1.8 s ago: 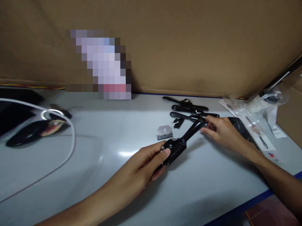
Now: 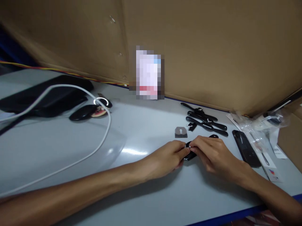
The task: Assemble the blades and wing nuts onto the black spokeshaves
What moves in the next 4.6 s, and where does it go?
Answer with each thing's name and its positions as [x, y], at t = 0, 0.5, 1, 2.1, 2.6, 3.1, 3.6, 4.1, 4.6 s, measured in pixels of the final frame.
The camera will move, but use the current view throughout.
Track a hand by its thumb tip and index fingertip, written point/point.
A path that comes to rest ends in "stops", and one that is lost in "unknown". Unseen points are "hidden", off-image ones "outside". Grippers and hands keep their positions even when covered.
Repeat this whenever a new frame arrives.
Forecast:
black spokeshave: [189, 153] [190, 155] [191, 154] [191, 156] [190, 156] [190, 158] stops
silver wing nut: [189, 147] [188, 150] [191, 150] [194, 148] [191, 150] [189, 151] [191, 151] [193, 153] [190, 152]
left hand: [194, 148]/[183, 160] [197, 154]/[193, 156] unknown
right hand: [195, 147]/[192, 155] [190, 150]/[188, 151] [191, 145]/[192, 152] [197, 144]/[191, 147] [193, 149]/[185, 148] [192, 152]/[187, 153] [193, 146]/[190, 151] [196, 154]/[193, 162] [196, 155]/[193, 162]

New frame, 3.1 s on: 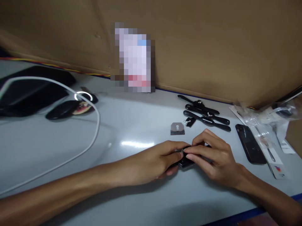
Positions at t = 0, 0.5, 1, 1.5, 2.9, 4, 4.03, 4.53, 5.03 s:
left hand: [191, 154]/[191, 161] [193, 156]/[194, 160] [194, 154]/[197, 157] [191, 155]/[196, 158] [190, 156]/[192, 168] [188, 158]/[192, 168] [189, 158]/[193, 167] [189, 161]/[187, 171] [193, 160]/[191, 169]
right hand: [188, 152]/[183, 154] [190, 146]/[186, 151] [193, 156]/[190, 163] [192, 156]/[190, 163] [195, 152]/[193, 158] [189, 158]/[191, 154] [188, 158]/[191, 154] [186, 155]/[193, 159] [193, 152]/[193, 161]

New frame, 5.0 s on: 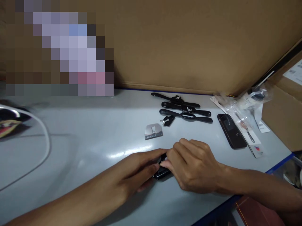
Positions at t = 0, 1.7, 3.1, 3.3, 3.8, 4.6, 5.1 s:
black spokeshave: [163, 168] [202, 102] stops
black spokeshave: [188, 116] [189, 117] [166, 121] [151, 147] [133, 138] [152, 138] [154, 140]
grey slotted steel blade: [153, 131] [153, 131] [153, 131] [153, 131] [153, 131] [179, 136] [178, 141]
left hand: [169, 164]/[171, 172] [164, 157]/[170, 165] [157, 143]/[165, 142] [159, 151]/[154, 172] [140, 125]/[137, 147] [159, 140]/[151, 151] [163, 148]/[151, 157]
right hand: [169, 154]/[172, 163] [199, 115]/[199, 116] [168, 140]/[176, 151] [139, 215]/[162, 198] [156, 155]/[151, 130] [178, 143]/[181, 134] [182, 145]/[180, 138]

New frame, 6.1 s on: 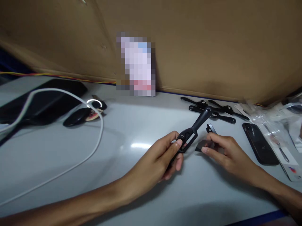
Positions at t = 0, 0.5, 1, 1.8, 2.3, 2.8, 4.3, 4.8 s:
black spokeshave: [186, 139] [189, 143] [192, 150] [192, 150] [190, 147] stops
grey slotted steel blade: [204, 146] [196, 151] [191, 143] [189, 143] [189, 142] [189, 140] [181, 142] [182, 144]
small black cap plate: [210, 129] [210, 129] [210, 129] [210, 129] [210, 129] hidden [189, 141] [189, 144]
left hand: [191, 139]/[180, 152] [193, 140]/[181, 157] [192, 148]/[185, 165] [193, 149]/[190, 166] [192, 148]/[180, 163] [190, 144]/[182, 158] [189, 142]/[180, 163] [193, 149]/[183, 161]
right hand: [201, 149]/[205, 154] [195, 153]/[208, 160] [193, 157]/[195, 161] [193, 154]/[193, 167] [223, 123]/[232, 136] [209, 131]/[215, 132] [193, 142]/[194, 140] [197, 146]/[187, 142]

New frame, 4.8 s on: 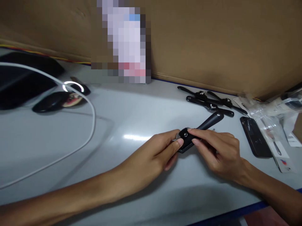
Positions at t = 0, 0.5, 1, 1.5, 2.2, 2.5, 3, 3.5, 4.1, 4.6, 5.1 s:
black spokeshave: [186, 140] [186, 138] [187, 138] [187, 138] [189, 144] [187, 147] [186, 149] [187, 152] stops
small black cap plate: [185, 136] [184, 135] [185, 136] [186, 135] [188, 140] [187, 144] [187, 146] [187, 148] [188, 150] [187, 147] [189, 149]
silver wing nut: [213, 132] [213, 132] [213, 132] [212, 129] [193, 138] [192, 141] [191, 144] [189, 147] [187, 144] stops
left hand: [190, 142]/[178, 154] [191, 141]/[174, 156] [192, 141]/[174, 157] [190, 140]/[176, 156] [187, 141]/[184, 152] [189, 141]/[187, 151] [191, 144]/[186, 154] [189, 149]/[186, 161] [190, 149]/[182, 163] [191, 150]/[190, 163] [194, 148]/[203, 151]
right hand: [194, 139]/[184, 134] [231, 116]/[224, 120] [216, 136]/[211, 131] [218, 133]/[210, 134] [210, 140]/[192, 131] [203, 144]/[184, 133] [192, 144]/[179, 140] [187, 149]/[187, 144] [203, 150]/[189, 147] [206, 159]/[185, 159] [207, 157]/[187, 159]

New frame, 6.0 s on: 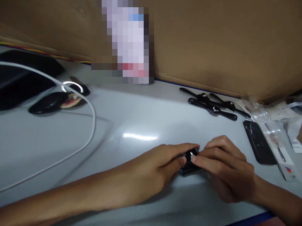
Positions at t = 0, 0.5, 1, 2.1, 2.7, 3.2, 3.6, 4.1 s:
right hand: [210, 162]/[192, 164] [209, 163]/[190, 162] [210, 164]/[192, 165] [214, 162]/[195, 161] [214, 162]/[196, 163] [213, 169]/[194, 172] [213, 164]/[196, 165] [211, 165]/[194, 166]

